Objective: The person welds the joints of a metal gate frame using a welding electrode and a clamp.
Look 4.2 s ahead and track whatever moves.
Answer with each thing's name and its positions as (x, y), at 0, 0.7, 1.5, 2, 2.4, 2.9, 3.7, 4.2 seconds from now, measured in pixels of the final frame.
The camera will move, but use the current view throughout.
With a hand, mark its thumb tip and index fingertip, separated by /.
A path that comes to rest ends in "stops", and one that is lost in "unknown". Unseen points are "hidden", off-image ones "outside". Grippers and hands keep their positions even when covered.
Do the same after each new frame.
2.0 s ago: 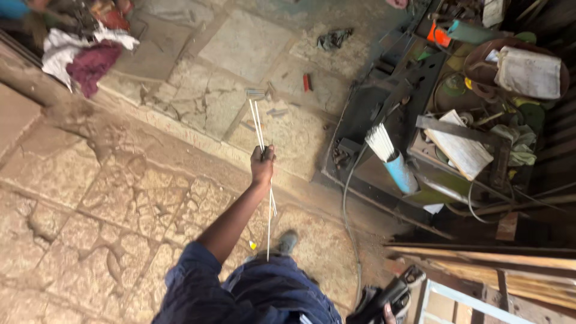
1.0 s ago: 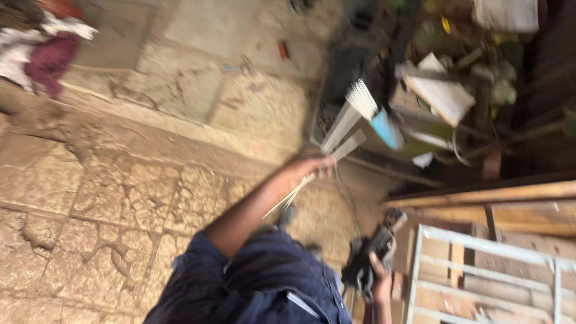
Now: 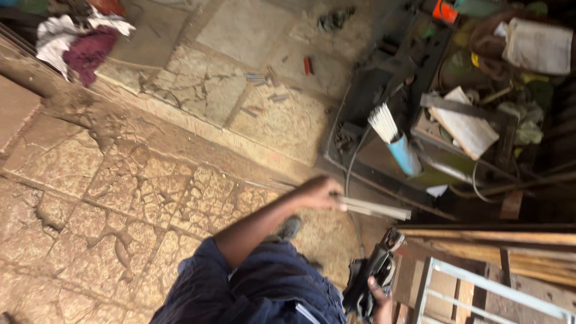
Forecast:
bunch of white welding electrodes: (335, 198) (337, 204) (341, 207) (361, 222) (367, 240) (375, 268) outside outside
black electrode holder clamp: (377, 268) (368, 261) (365, 267) (375, 284) (381, 306) outside outside outside
single welding electrode: (311, 198) (313, 202) (313, 203) (330, 215) (339, 227) (337, 249) outside outside
left hand: (344, 211)/(339, 203) (342, 215)/(336, 212) (346, 218)/(340, 214) (370, 236)/(367, 224) (375, 257)/(371, 246) (379, 280)/(380, 277) outside outside
right hand: (372, 279)/(371, 269) (356, 272)/(360, 264) (352, 279)/(356, 273) (359, 293)/(360, 287) (368, 316)/(376, 314) outside outside outside

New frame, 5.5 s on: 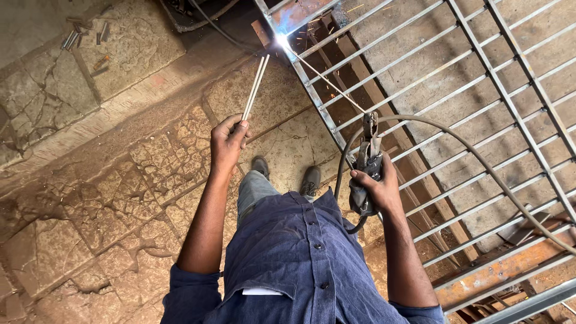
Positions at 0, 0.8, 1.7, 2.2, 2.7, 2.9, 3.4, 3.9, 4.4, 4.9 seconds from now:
black electrode holder clamp: (368, 160) (365, 159) (361, 156) (356, 154) (350, 149) (351, 148) (384, 186) (376, 186) (379, 181) (378, 180)
single welding electrode: (328, 81) (327, 81) (323, 81) (316, 80) (307, 80) (309, 82) (345, 100) (339, 106) stops
right hand: (355, 176)/(372, 152) (352, 173)/(368, 151) (342, 174)/(370, 147) (338, 174)/(371, 142) (335, 175)/(370, 136) (337, 173)/(371, 137) (363, 202)/(397, 174) (363, 201)/(383, 177) (365, 196)/(387, 170) (360, 195)/(383, 170)

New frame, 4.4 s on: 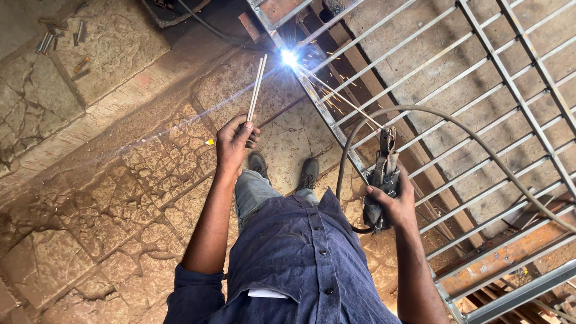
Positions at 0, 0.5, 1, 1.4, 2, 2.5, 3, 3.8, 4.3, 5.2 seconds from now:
bunch of white welding electrodes: (251, 111) (250, 111) (248, 115) (244, 118) outside (163, 184) (247, 187) (254, 193) (274, 181) (268, 189)
black electrode holder clamp: (383, 176) (382, 176) (383, 174) (382, 173) (384, 150) (388, 163) (387, 221) (400, 193) (404, 184) (399, 184)
single welding electrode: (340, 97) (339, 98) (338, 93) (337, 92) (338, 89) (340, 91) (353, 124) (362, 122) (356, 113) (352, 119)
left hand: (250, 123)/(254, 117) (249, 124)/(253, 117) (247, 128)/(251, 120) (244, 131)/(248, 123) outside (164, 184)/(173, 186) (248, 198)/(248, 190) (255, 207)/(253, 198) (276, 194)/(273, 185) (270, 201)/(266, 191)
right hand: (370, 193)/(390, 164) (365, 192)/(386, 164) (365, 190)/(388, 162) (364, 188)/(388, 159) (354, 169)/(368, 152) (368, 183)/(383, 168) (371, 226)/(391, 208) (389, 203)/(395, 188) (391, 201)/(404, 172) (381, 205)/(411, 169)

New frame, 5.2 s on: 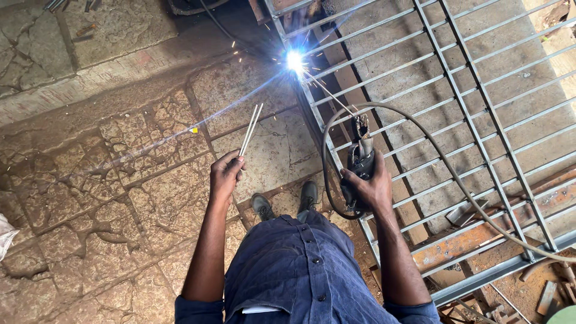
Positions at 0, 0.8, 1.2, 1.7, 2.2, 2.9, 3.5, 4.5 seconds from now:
bunch of white welding electrodes: (244, 148) (242, 153) (254, 152) (259, 148) (264, 145) (270, 142) (265, 146) (252, 155)
black electrode holder clamp: (361, 158) (353, 156) (356, 163) (373, 190) (380, 183) (380, 181) (376, 180) (370, 181)
single welding electrode: (329, 94) (321, 94) (330, 97) (341, 115) (349, 119) (346, 115) (343, 116) (338, 116)
left hand: (243, 160)/(242, 152) (242, 164)/(242, 157) (252, 164)/(252, 156) (257, 161)/(255, 153) (263, 157)/(262, 149) (268, 154)/(268, 146) (264, 157)/(263, 150) (251, 166)/(251, 159)
right hand: (343, 173)/(373, 150) (337, 175)/(367, 144) (341, 179)/(370, 149) (356, 205)/(384, 180) (372, 193)/(375, 180) (371, 192)/(377, 175) (362, 195)/(388, 170) (351, 197)/(383, 170)

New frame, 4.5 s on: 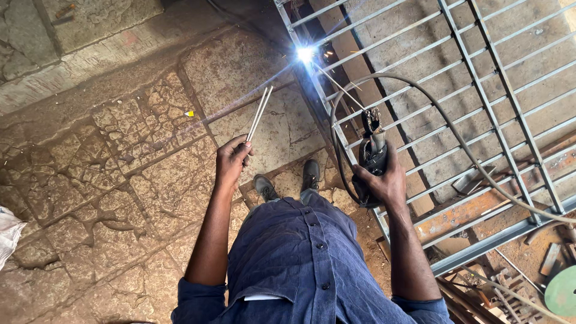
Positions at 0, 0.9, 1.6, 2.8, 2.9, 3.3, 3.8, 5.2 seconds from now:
bunch of white welding electrodes: (251, 133) (272, 127) (278, 120) (275, 120) (274, 120) (266, 126) (252, 144) (248, 236)
black electrode holder clamp: (373, 153) (384, 185) (387, 182) (381, 179) (381, 179) (379, 178) (378, 186) (385, 180)
single welding electrode: (338, 86) (350, 111) (354, 113) (349, 111) (349, 111) (349, 113) (353, 115) (341, 103)
left hand: (250, 145)/(250, 137) (270, 139)/(271, 131) (276, 131)/(277, 124) (275, 131)/(276, 122) (273, 132)/(274, 123) (264, 138)/(266, 130) (249, 155)/(250, 151) (254, 244)/(249, 235)
right hand: (355, 170)/(387, 141) (369, 199)/(394, 172) (382, 191)/(381, 178) (367, 194)/(391, 170) (367, 193)/(392, 169) (362, 194)/(390, 168) (360, 195)/(390, 171) (387, 180)/(375, 176)

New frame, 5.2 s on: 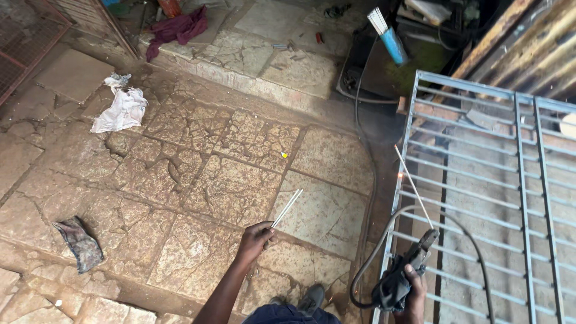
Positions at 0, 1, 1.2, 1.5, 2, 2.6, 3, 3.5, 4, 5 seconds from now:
bunch of white welding electrodes: (275, 224) (305, 273) (303, 282) (315, 306) (340, 320) outside outside outside outside outside
black electrode holder clamp: (407, 268) outside outside (475, 289) (466, 274) (472, 270) (471, 273) (465, 272) (467, 276) (455, 274)
single welding electrode: (414, 187) (448, 230) (457, 240) (433, 229) (420, 225) (422, 229) (422, 228) (423, 230) (428, 234) (422, 233)
left hand: (273, 233)/(274, 225) (301, 281)/(303, 276) (300, 291)/(302, 282) (312, 317)/(312, 303) outside/(338, 308) outside/(386, 316) outside outside outside outside
right hand: (410, 267)/(400, 262) outside outside/(530, 322) (468, 317)/(495, 282) (466, 294)/(475, 263) (478, 288)/(476, 258) (472, 289)/(475, 261) (465, 295)/(471, 261) (462, 296)/(476, 263) (456, 297)/(463, 261)

